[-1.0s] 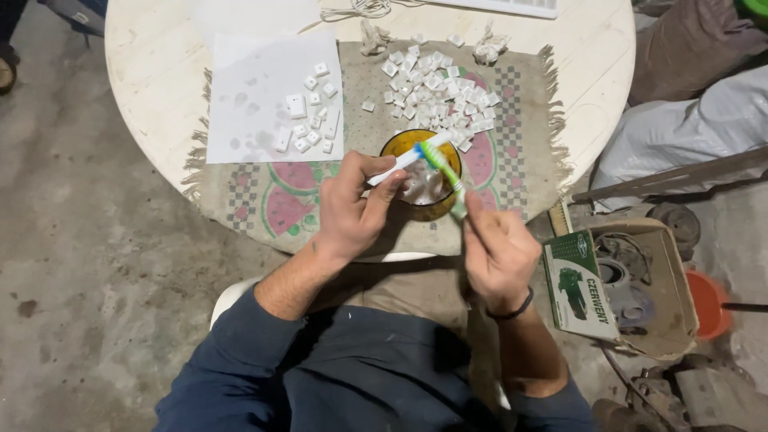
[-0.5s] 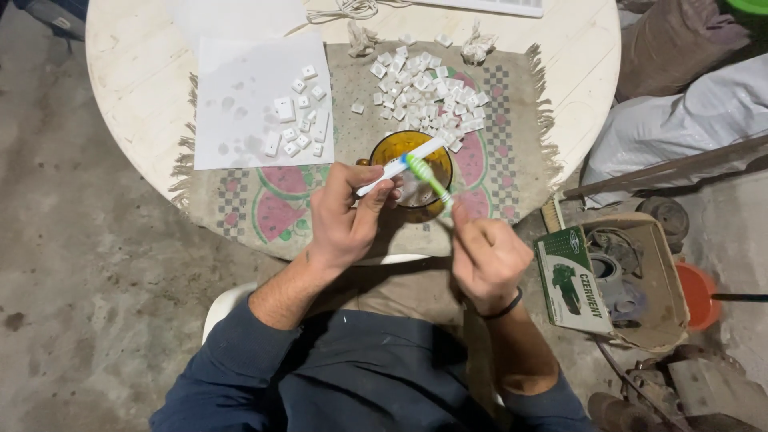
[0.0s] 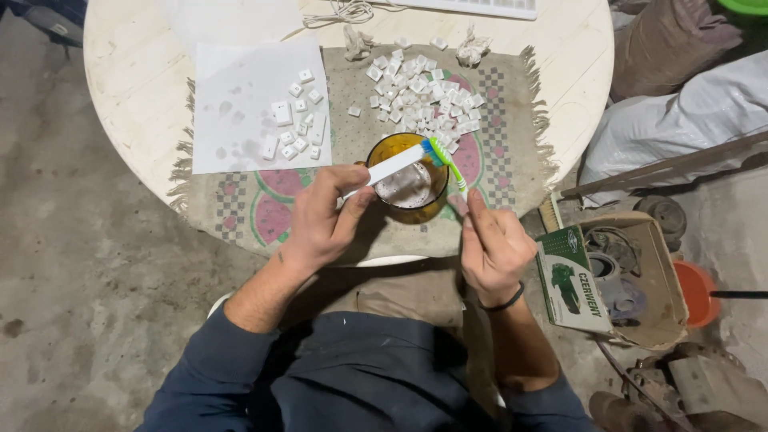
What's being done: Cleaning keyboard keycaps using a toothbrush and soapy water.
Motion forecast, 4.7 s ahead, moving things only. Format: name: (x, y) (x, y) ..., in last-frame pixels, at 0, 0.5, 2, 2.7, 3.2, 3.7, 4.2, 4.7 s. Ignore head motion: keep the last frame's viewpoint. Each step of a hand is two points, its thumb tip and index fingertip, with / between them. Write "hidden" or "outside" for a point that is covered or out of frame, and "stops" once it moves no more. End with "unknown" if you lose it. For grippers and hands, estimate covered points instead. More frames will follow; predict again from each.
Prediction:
long white spacebar keycap: (389, 168) (390, 176) (362, 175) (361, 184) (370, 197) (333, 159) (321, 174) (377, 158)
green and white toothbrush: (462, 188) (428, 205) (432, 224) (438, 214) (422, 221) (441, 169) (431, 166) (461, 191)
left hand: (365, 186)/(357, 174) (377, 204)/(364, 191) (333, 193)/(321, 187) (340, 201)/(325, 193) (375, 205)/(369, 187) (309, 177)/(309, 163) (304, 179)/(304, 174) (367, 147)/(373, 151)
right hand: (469, 216)/(474, 190) (441, 230)/(441, 207) (443, 242)/(446, 220) (444, 236)/(447, 214) (429, 241)/(431, 218) (470, 182)/(448, 161) (464, 177)/(443, 156) (472, 210)/(472, 186)

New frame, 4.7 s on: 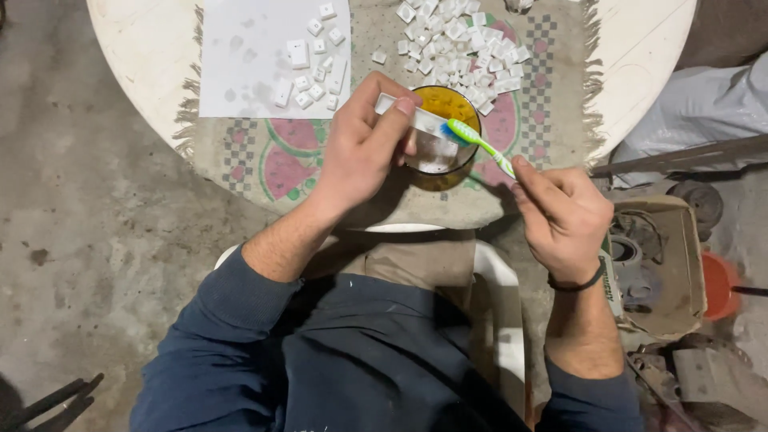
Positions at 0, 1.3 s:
green and white toothbrush: (506, 166) (470, 162)
left hand: (409, 105)/(414, 109) (388, 106)/(402, 115)
right hand: (516, 187)/(521, 161) (492, 176)/(482, 159)

